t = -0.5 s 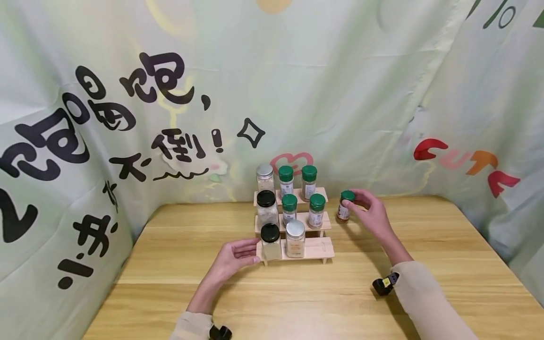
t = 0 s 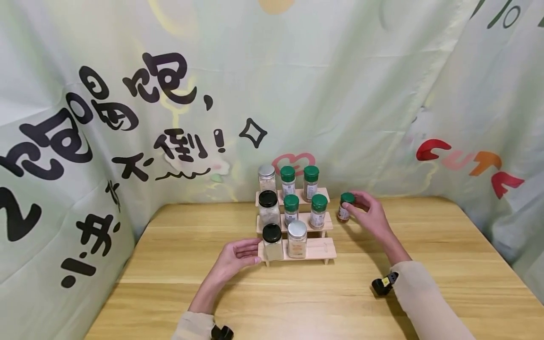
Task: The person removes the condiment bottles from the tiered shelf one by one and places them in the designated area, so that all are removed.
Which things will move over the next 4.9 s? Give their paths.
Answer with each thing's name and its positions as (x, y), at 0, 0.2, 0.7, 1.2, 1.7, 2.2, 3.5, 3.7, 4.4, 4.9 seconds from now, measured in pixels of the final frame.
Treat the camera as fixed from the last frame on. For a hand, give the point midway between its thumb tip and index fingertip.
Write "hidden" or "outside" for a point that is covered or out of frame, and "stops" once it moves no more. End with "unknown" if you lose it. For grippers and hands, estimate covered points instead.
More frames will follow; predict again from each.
silver-lidded glass jar: (297, 240) (297, 240) (297, 240) (297, 240) (297, 240) (297, 240) (298, 240) (298, 241) (305, 239) (318, 235)
right hand: (352, 198) (356, 197) (371, 198) (356, 210) (332, 223) (311, 234) (301, 234) (301, 235) (310, 232) (325, 227)

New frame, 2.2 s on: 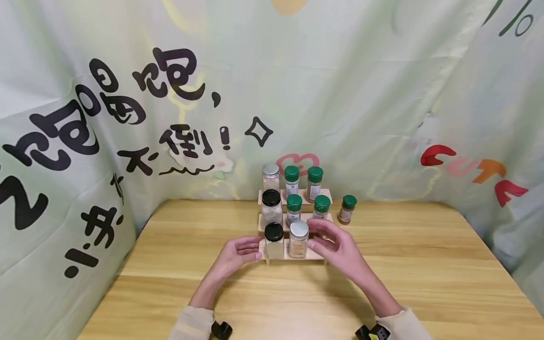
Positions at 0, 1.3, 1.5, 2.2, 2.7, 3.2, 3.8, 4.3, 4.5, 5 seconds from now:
silver-lidded glass jar: (298, 240) (299, 240) (300, 241) (307, 239) (320, 236) (338, 228) (360, 219) (365, 218) (368, 216) (375, 212)
right hand: (313, 235) (303, 234) (303, 235) (312, 232) (327, 228) (347, 220) (370, 212) (375, 211) (380, 208) (386, 204)

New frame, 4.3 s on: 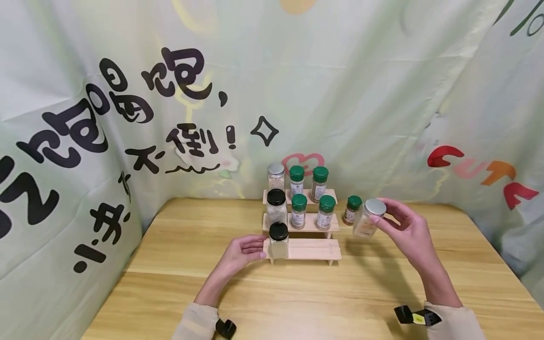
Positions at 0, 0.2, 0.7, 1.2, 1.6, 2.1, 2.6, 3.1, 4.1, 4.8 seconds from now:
silver-lidded glass jar: (370, 218) (374, 217) (381, 213) stops
right hand: (381, 211) (386, 209) (392, 205) (392, 205) (391, 204) (389, 203) (390, 201) (399, 194) (366, 202) (319, 225)

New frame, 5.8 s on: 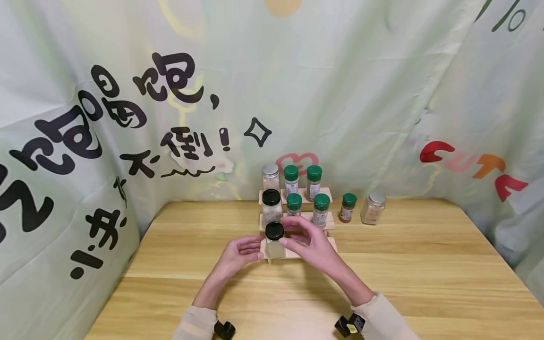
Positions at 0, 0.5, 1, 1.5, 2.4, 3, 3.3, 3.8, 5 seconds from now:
black-lidded jar of beige powder: (275, 240) (275, 240) (275, 240) (276, 241) (300, 227) (325, 216) (337, 212) (361, 207) (397, 211)
right hand: (285, 231) (279, 232) (278, 232) (279, 233) (307, 217) (335, 204) (348, 202) (375, 196) (415, 204)

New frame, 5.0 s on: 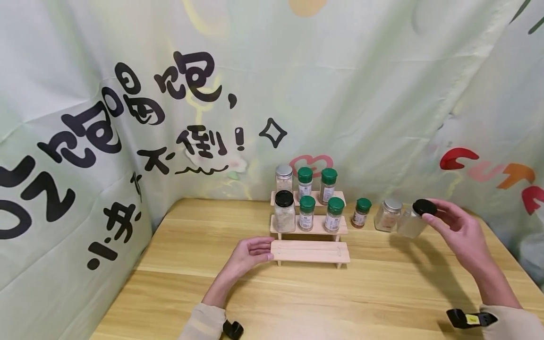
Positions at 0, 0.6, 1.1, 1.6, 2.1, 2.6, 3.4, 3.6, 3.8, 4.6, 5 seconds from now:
right hand: (433, 212) (437, 209) (433, 210) (433, 211) (439, 206) (435, 197) (401, 195) (388, 194) (375, 194) (349, 203) (340, 205)

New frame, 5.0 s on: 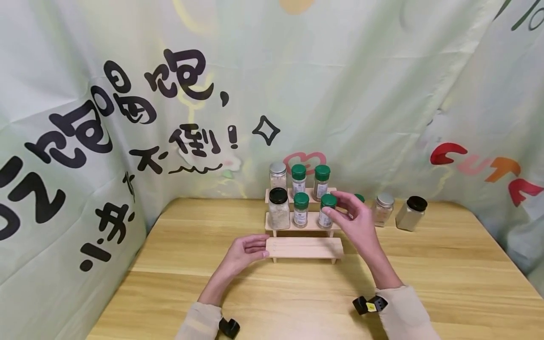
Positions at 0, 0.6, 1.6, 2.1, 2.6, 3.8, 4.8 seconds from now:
green-lidded bottle with white label: (327, 211) (332, 213) (357, 224) (358, 226) (358, 228) stops
right hand: (334, 202) (338, 203) (364, 214) (367, 217) (365, 220) (373, 216) (358, 217)

